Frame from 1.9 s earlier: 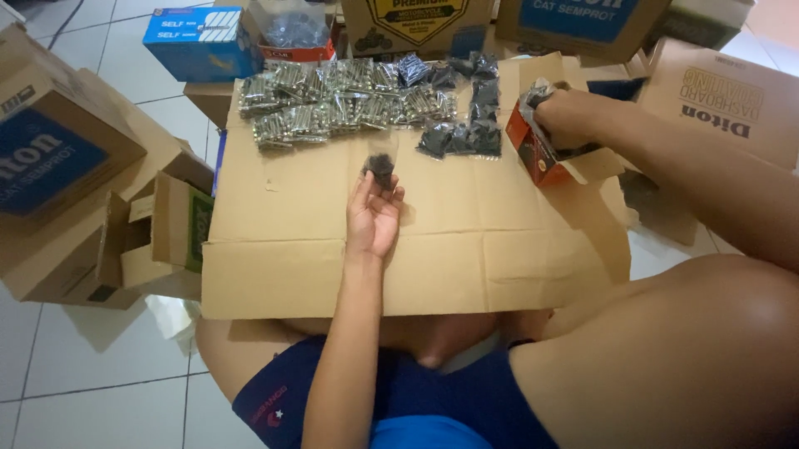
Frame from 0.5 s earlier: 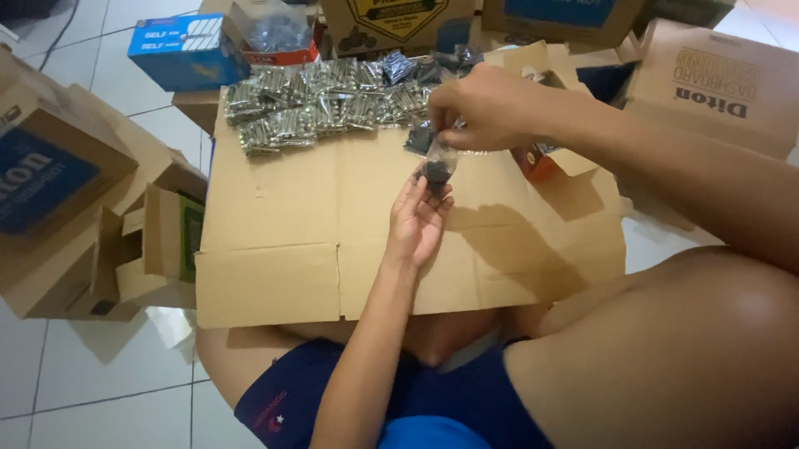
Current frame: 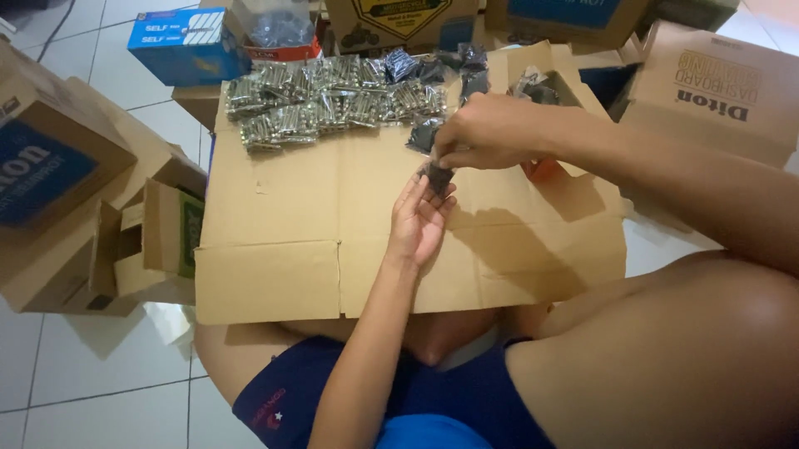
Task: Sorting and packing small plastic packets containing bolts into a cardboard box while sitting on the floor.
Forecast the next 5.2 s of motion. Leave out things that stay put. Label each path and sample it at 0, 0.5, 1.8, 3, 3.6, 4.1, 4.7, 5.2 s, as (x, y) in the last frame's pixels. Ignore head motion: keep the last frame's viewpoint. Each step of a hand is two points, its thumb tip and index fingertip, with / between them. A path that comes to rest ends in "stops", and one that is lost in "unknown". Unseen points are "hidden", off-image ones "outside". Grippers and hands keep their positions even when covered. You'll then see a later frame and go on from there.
clear plastic packet of black screws: (438, 176) (411, 175) (344, 171) stops
left hand: (421, 179)/(429, 168) (399, 184)/(410, 169) (330, 180)/(334, 175) stops
right hand: (448, 163)/(445, 164) (466, 127)/(456, 123) (551, 132)/(558, 134) (552, 136)/(555, 135) (552, 134)/(560, 136) (550, 130)/(555, 130) (550, 133)/(556, 137) (554, 128)/(554, 127)

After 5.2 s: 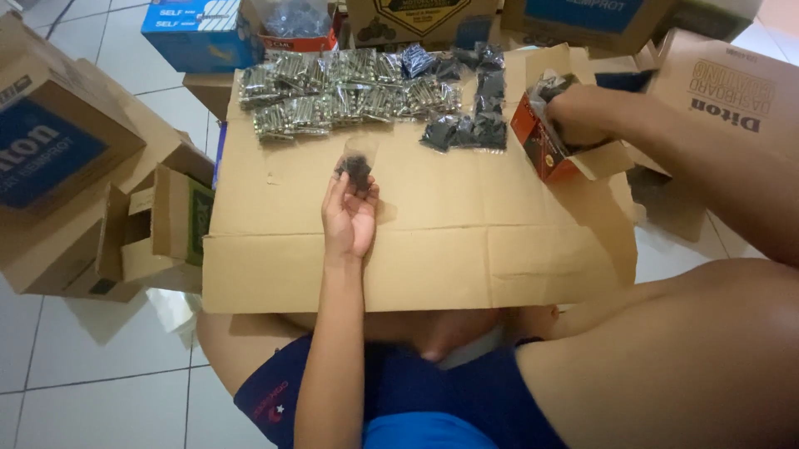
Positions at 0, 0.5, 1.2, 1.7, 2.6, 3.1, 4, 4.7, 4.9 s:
clear plastic packet of black screws: (357, 167) (362, 172) (446, 174) (449, 179) (452, 179) (452, 181) (458, 182) stops
left hand: (343, 174)/(348, 164) (349, 182)/(350, 160) (430, 183)/(435, 165) (434, 182)/(438, 165) (437, 186)/(442, 166) (438, 188)/(443, 166) (445, 191)/(449, 168) stops
right hand: (568, 129)/(567, 129) (558, 98)/(546, 91) (482, 143)/(476, 139) (470, 187)/(458, 178) (515, 122)/(501, 115) (521, 124)/(513, 114) (531, 137)/(522, 132) (533, 147)/(527, 137) (533, 145)/(526, 136)

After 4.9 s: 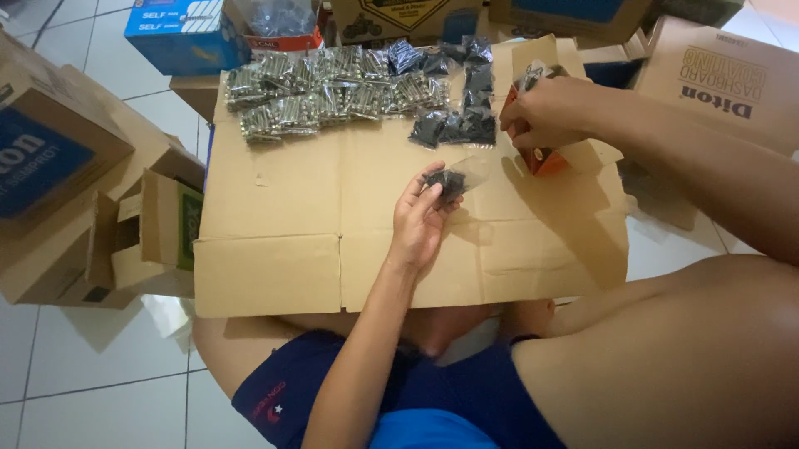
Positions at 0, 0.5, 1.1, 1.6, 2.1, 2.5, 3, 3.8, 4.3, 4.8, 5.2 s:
clear plastic packet of black screws: (449, 181) (450, 183) (450, 184) (448, 181) (448, 181) (450, 181) (446, 181) (437, 178) (437, 182) (433, 171) (436, 183)
right hand: (523, 139)/(517, 131) (523, 140)/(517, 132) (525, 140)/(517, 134) (581, 123)/(583, 126) (550, 126)/(559, 126) (549, 122)/(558, 124) (553, 115)/(553, 115) (457, 149)/(457, 142) (447, 163)/(445, 163) (454, 173)/(448, 146) (455, 181)/(454, 175)

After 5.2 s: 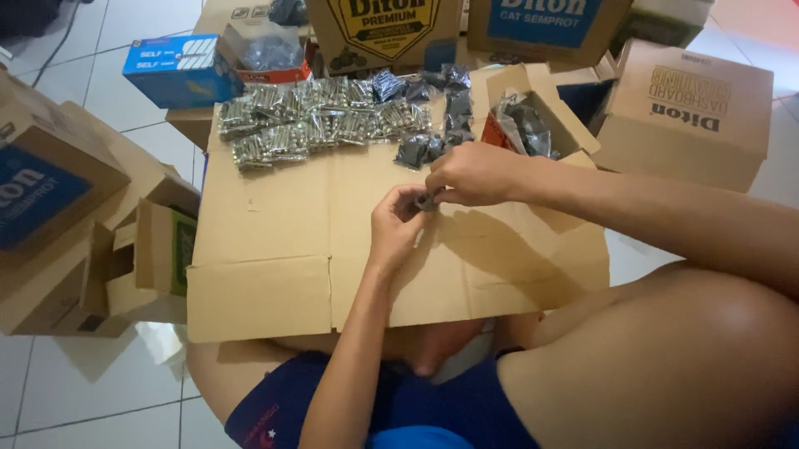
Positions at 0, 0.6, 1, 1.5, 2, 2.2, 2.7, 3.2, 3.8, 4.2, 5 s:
clear plastic packet of black screws: (424, 201) (431, 210) (441, 218) (388, 191) (382, 160) stops
left hand: (437, 214)/(430, 191) (434, 212)/(429, 214) (440, 238)/(432, 230) (393, 210)/(391, 178) (402, 201)/(394, 176) (332, 252)/(315, 230) (209, 306)/(187, 316) (83, 327)/(68, 314) (139, 242)/(136, 240) (140, 246)/(138, 246) (71, 216)/(49, 204)
right hand: (441, 198)/(440, 192) (434, 204)/(442, 209) (448, 213)/(449, 207) (459, 190)/(454, 186) (469, 161)/(466, 161) (513, 108)/(506, 102) (536, 142)/(535, 138) (537, 145)/(542, 143) (528, 145)/(528, 144) (527, 149)/(529, 149) (534, 144)/(539, 142)

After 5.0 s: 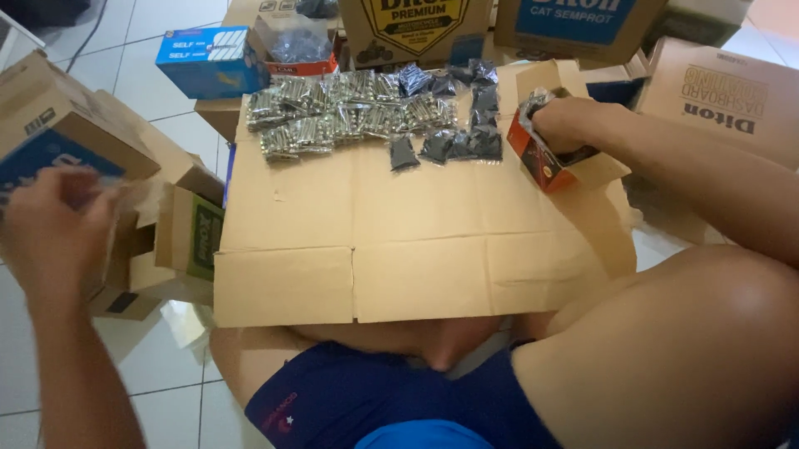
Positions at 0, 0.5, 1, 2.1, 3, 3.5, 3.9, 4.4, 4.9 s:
small clear plastic bag: (119, 200) (429, 210) (427, 207) (417, 203) (404, 221) (413, 224) (404, 223) (415, 221) (415, 223)
left hand: (104, 194)/(84, 182) (410, 200)/(411, 186) (394, 215)/(414, 193) (415, 213)/(394, 198) (391, 200)/(392, 175) (403, 206)/(423, 186) (388, 200)/(424, 191) (399, 203)/(430, 193) (407, 205)/(430, 198)
right hand: (553, 135)/(558, 134) (547, 134)/(548, 133) (541, 133)/(544, 134) (421, 168)/(419, 168) (400, 200)/(406, 201) (419, 183)/(427, 179) (401, 187)/(429, 178) (424, 188)/(416, 186) (423, 208)/(417, 208)

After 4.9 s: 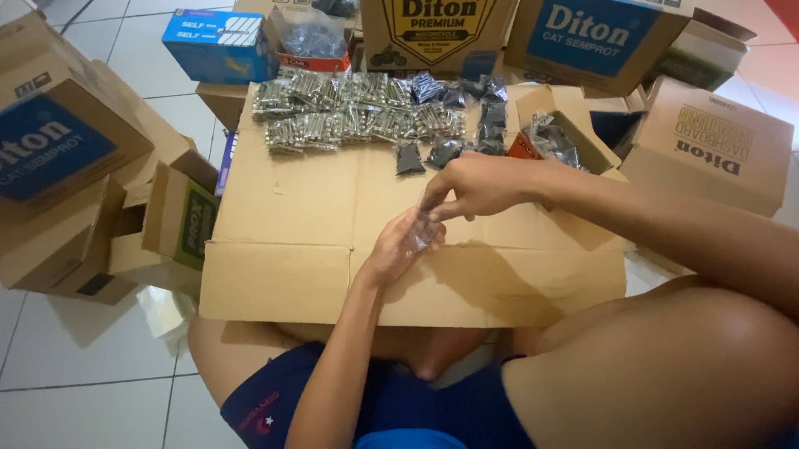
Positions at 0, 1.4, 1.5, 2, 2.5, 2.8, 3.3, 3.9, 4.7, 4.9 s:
small clear plastic bag: (422, 229) (420, 202) (420, 201) (424, 200) (423, 201) (424, 201) (464, 182) (460, 186) (454, 191) (454, 194)
left hand: (413, 211)/(436, 206) (403, 206)/(399, 186) (404, 206)/(400, 187) (408, 207)/(405, 187) (407, 207)/(406, 187) (409, 209)/(406, 188) (446, 193)/(441, 172) (446, 199)/(438, 182) (453, 201)/(448, 186) (452, 202)/(450, 187)
right hand: (435, 214)/(427, 215) (564, 153)/(558, 158) (558, 156)/(550, 157) (553, 154)/(559, 159) (555, 151)/(564, 157) (562, 148)/(564, 148) (484, 145)/(476, 140) (478, 156)/(476, 156) (473, 184)/(468, 182) (469, 180)/(462, 180)

